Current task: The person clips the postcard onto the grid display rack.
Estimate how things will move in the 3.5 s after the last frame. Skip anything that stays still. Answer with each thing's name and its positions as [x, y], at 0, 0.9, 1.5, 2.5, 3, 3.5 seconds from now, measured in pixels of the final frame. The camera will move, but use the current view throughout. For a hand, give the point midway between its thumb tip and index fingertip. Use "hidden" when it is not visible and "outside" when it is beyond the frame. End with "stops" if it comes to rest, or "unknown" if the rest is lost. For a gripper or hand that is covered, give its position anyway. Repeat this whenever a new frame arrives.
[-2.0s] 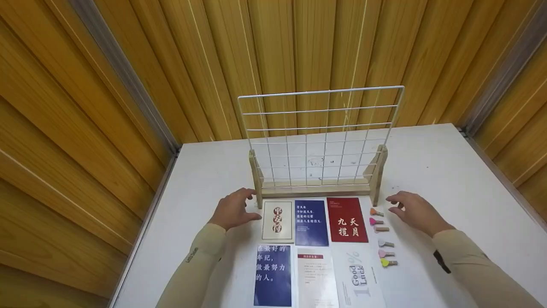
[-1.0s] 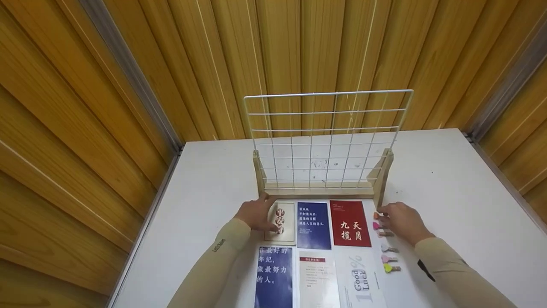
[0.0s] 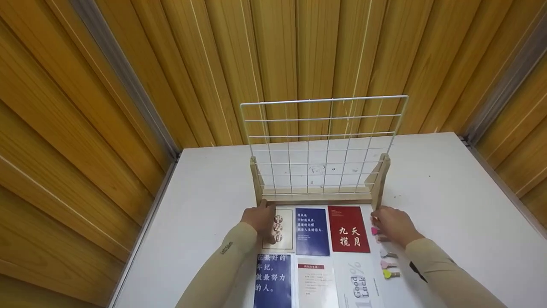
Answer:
cream postcard with red characters: [279, 228] [279, 230] [279, 229] [276, 226] [277, 223] [274, 202]
orange heart clothespin: [375, 219] [377, 215] [379, 212] stops
left hand: [279, 228] [277, 228] [275, 220] [272, 211] [273, 207] [270, 188]
right hand: [377, 225] [378, 219] [382, 213] stops

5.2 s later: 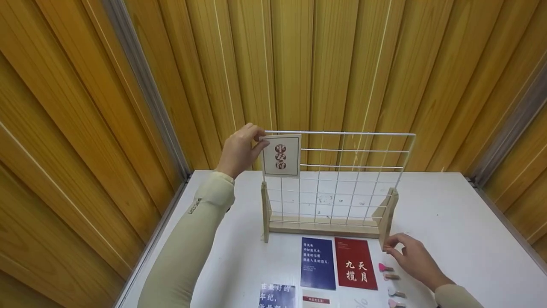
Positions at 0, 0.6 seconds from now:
right hand: [390, 250] [380, 245]

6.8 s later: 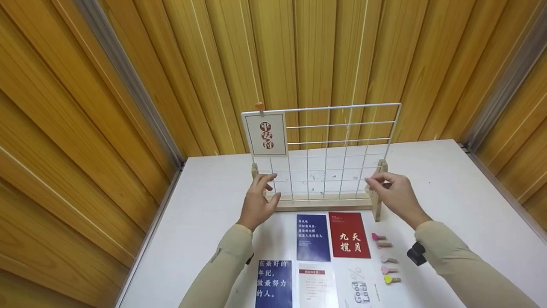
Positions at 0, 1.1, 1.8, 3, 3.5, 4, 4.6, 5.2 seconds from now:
left hand: [284, 187] [311, 216] [316, 227] [313, 233] [311, 230] [311, 229] [311, 221] [311, 211]
right hand: [372, 185] [384, 199] [385, 209] [384, 240] stops

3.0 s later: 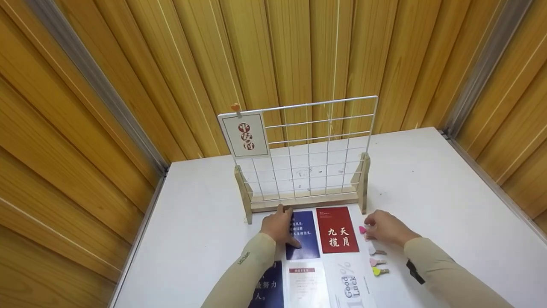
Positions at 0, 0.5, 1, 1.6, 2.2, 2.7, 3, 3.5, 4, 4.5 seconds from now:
blue postcard with small white text: [302, 234] [302, 233] [302, 233] [301, 231] [302, 226] [302, 221] [301, 216] [301, 198] [302, 180] [302, 162]
left hand: [301, 230] [299, 228] [299, 227] [298, 219] [297, 209] [298, 207] [298, 203] [297, 188] [297, 171] [296, 153]

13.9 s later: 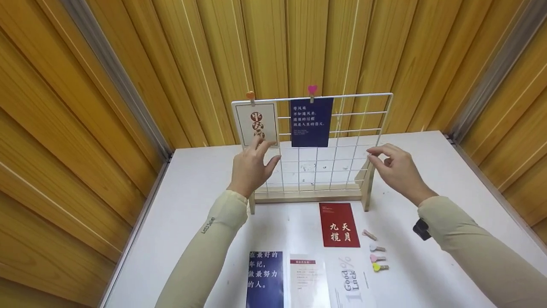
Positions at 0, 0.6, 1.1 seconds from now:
left hand: [282, 152] [294, 173] [305, 186]
right hand: [373, 157] [368, 192] [365, 210]

